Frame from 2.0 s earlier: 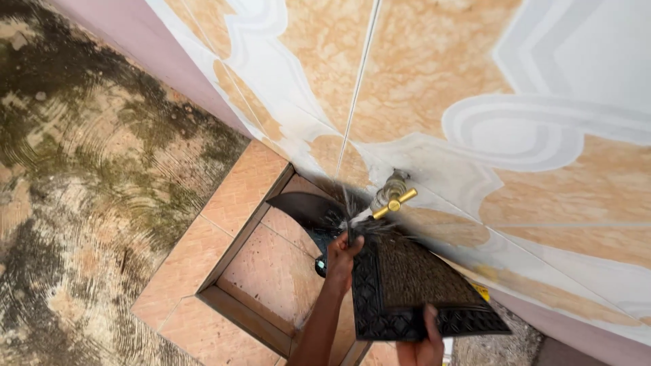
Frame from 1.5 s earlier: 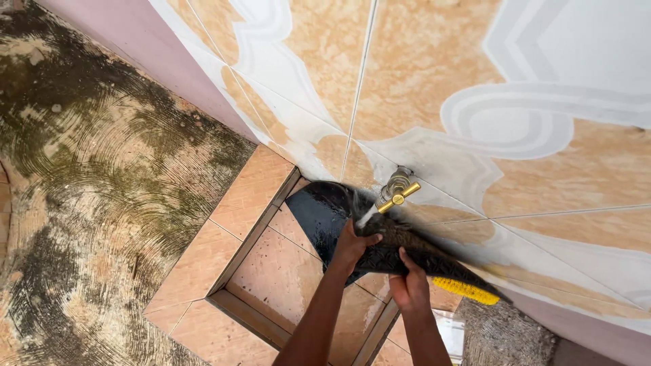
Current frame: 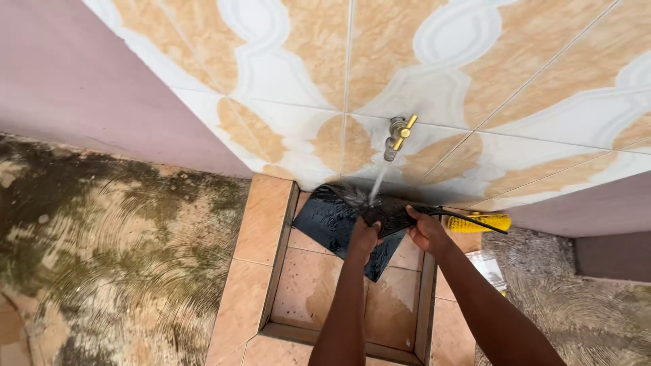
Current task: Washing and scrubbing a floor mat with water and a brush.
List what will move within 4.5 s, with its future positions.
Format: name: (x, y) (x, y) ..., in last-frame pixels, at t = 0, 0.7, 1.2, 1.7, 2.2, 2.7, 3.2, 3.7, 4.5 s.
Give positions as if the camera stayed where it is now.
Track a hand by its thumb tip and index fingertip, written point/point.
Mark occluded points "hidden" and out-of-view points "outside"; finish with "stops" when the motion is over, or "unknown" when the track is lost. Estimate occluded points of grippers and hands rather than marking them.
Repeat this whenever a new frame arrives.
black and brown floor mat: (381, 218) (396, 203) (382, 215) (398, 238) (399, 235) (388, 240) (384, 233) (387, 241) (387, 239)
left hand: (381, 220)/(373, 210) (382, 218)/(363, 214) (367, 196)/(345, 199) (386, 210)/(383, 202) (390, 208)/(391, 199) (353, 183)/(362, 184) (372, 198)/(372, 187) (371, 211)/(373, 198) (374, 202)/(371, 185)
right hand: (409, 204)/(402, 203) (411, 204)/(406, 205) (403, 215)/(400, 212) (383, 215)/(396, 204) (373, 193)/(388, 203) (366, 202)/(373, 204) (374, 201)/(376, 200) (365, 195)/(375, 200) (379, 195)/(377, 197)

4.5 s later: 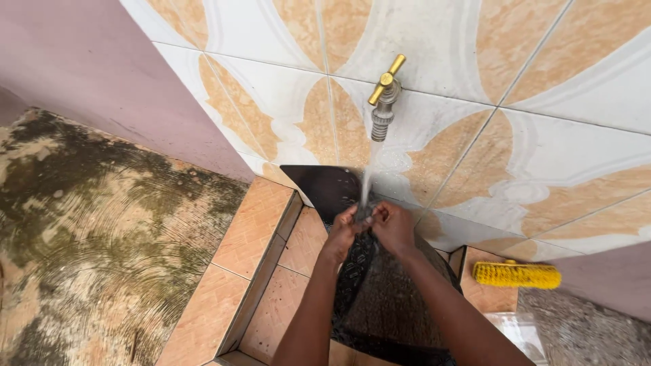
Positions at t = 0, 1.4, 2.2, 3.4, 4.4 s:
black and brown floor mat: (378, 272) (393, 277) (418, 270) (400, 281) (375, 284)
yellow scrub brush: (516, 276) (516, 276) (516, 276) (444, 230) (359, 223)
left hand: (367, 222)/(367, 201) (387, 217)/(374, 197) (414, 201)/(397, 196) (385, 249)/(367, 205) (355, 255)/(345, 215)
right hand: (373, 212)/(371, 215) (390, 229)/(389, 202) (483, 259)/(480, 236) (425, 226)/(437, 206) (342, 219)/(349, 186)

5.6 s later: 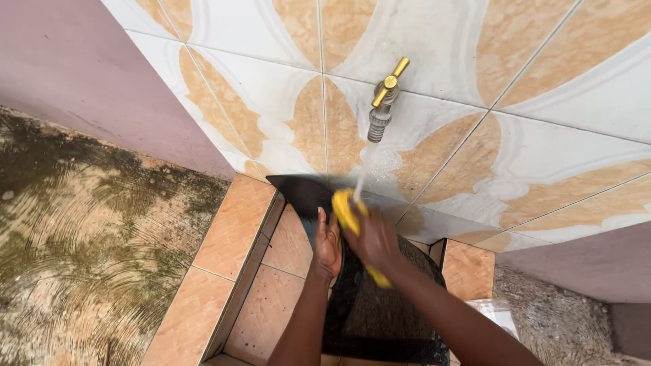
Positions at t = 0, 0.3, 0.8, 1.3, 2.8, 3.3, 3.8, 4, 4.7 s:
black and brown floor mat: (368, 285) (365, 291) (390, 258) (389, 262) (366, 266) (351, 260) (349, 261) (353, 257) (364, 257)
yellow scrub brush: (361, 236) (365, 261) (367, 279) (365, 300) (394, 265) (369, 248) (371, 241) (376, 254) (385, 247)
left hand: (318, 211)/(339, 205) (315, 212)/(338, 205) (310, 214)/(333, 206) (306, 214)/(333, 206) (363, 211)/(366, 214) (340, 240)/(330, 238) (341, 253)/(326, 262) (354, 241)/(342, 259) (355, 201)/(349, 229)
right hand: (345, 230)/(350, 197) (345, 243)/(354, 206) (345, 258)/(357, 224) (344, 282)/(359, 242) (373, 254)/(385, 219) (356, 242)/(360, 207) (362, 233)/(370, 200) (365, 244)/(376, 206) (376, 252)/(379, 213)

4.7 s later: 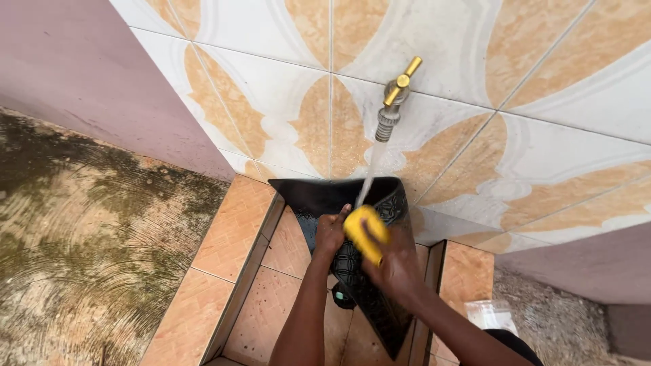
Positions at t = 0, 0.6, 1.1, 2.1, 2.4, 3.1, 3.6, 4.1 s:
black and brown floor mat: (358, 259) (357, 253) (366, 247) (368, 231) (372, 233) (358, 247) (353, 251) (343, 251)
yellow scrub brush: (378, 249) (391, 247) (396, 232) (367, 279) (350, 269) (392, 234) (382, 232) (395, 234)
left hand: (348, 204)/(342, 232) (334, 203)/(339, 228) (349, 239)/(345, 243) (323, 200)/(325, 208) (324, 198)/(327, 205) (328, 207)/(327, 214) (320, 211)/(330, 217) (282, 231)/(290, 232)
right hand: (370, 255)/(372, 216) (372, 259)/(361, 221) (376, 240)/(369, 207) (358, 284)/(352, 242) (346, 279)/(347, 242) (359, 249)/(370, 221) (357, 249)/(350, 215) (381, 225)/(395, 192)

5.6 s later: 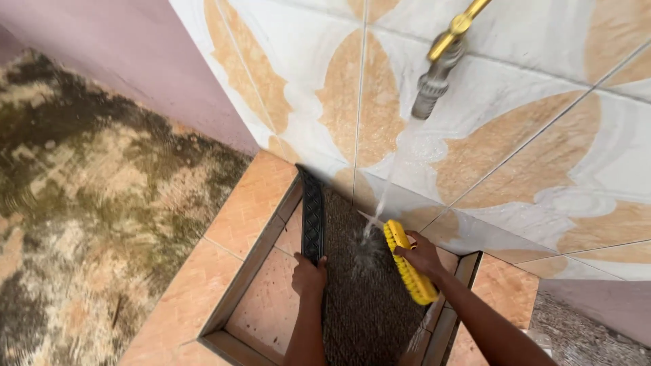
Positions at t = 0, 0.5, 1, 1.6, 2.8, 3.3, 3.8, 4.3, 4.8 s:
black and brown floor mat: (366, 274) (373, 302) (372, 301) (368, 303) (380, 281) (367, 299) (367, 294) stops
yellow scrub brush: (410, 261) (375, 251) (363, 236) (355, 242) (366, 308) (363, 259) (365, 285) (342, 266) (325, 243)
left hand: (328, 260)/(299, 260) (341, 270)/(314, 265) (334, 284)/(311, 276) (334, 295)/(316, 287) (340, 317)/(319, 307) (362, 342)/(347, 309) (362, 339)/(351, 310) (360, 337)/(351, 313) (357, 337)/(350, 319)
right hand: (394, 254)/(403, 234) (362, 251)/(375, 223) (349, 244)/(359, 216) (341, 245)/(353, 217) (353, 313)/(352, 278) (347, 258)/(357, 237) (359, 286)/(351, 252) (341, 277)/(334, 246) (325, 261)/(318, 231)

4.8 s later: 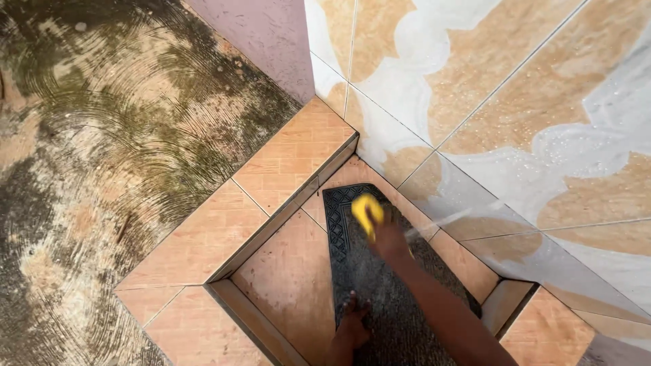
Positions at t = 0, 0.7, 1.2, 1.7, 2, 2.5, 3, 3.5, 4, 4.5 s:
black and brown floor mat: (392, 285) (396, 290) (395, 288) (395, 286) (397, 275) (399, 282) (402, 286) (402, 276) (404, 288) (405, 288)
yellow scrub brush: (373, 226) (389, 259) (381, 224) (377, 219) (381, 298) (395, 316) (412, 329) (408, 311) (436, 291) (442, 282)
left hand: (374, 329)/(367, 307) (368, 300)/(362, 284) (355, 260)/(349, 236) (345, 258)/(340, 233) (336, 268)/(330, 241) (345, 274)/(342, 247) (361, 276)/(356, 249) (364, 279)/(361, 258) (374, 282)/(369, 257) (383, 278)/(370, 250)
right hand: (367, 244)/(370, 210) (386, 264)/(386, 232) (377, 242)/(378, 204) (365, 238)/(368, 207) (372, 298)/(365, 268) (390, 321)/(379, 282) (398, 325)/(392, 285) (408, 315)/(403, 277) (425, 299)/(437, 266) (436, 288)/(443, 257)

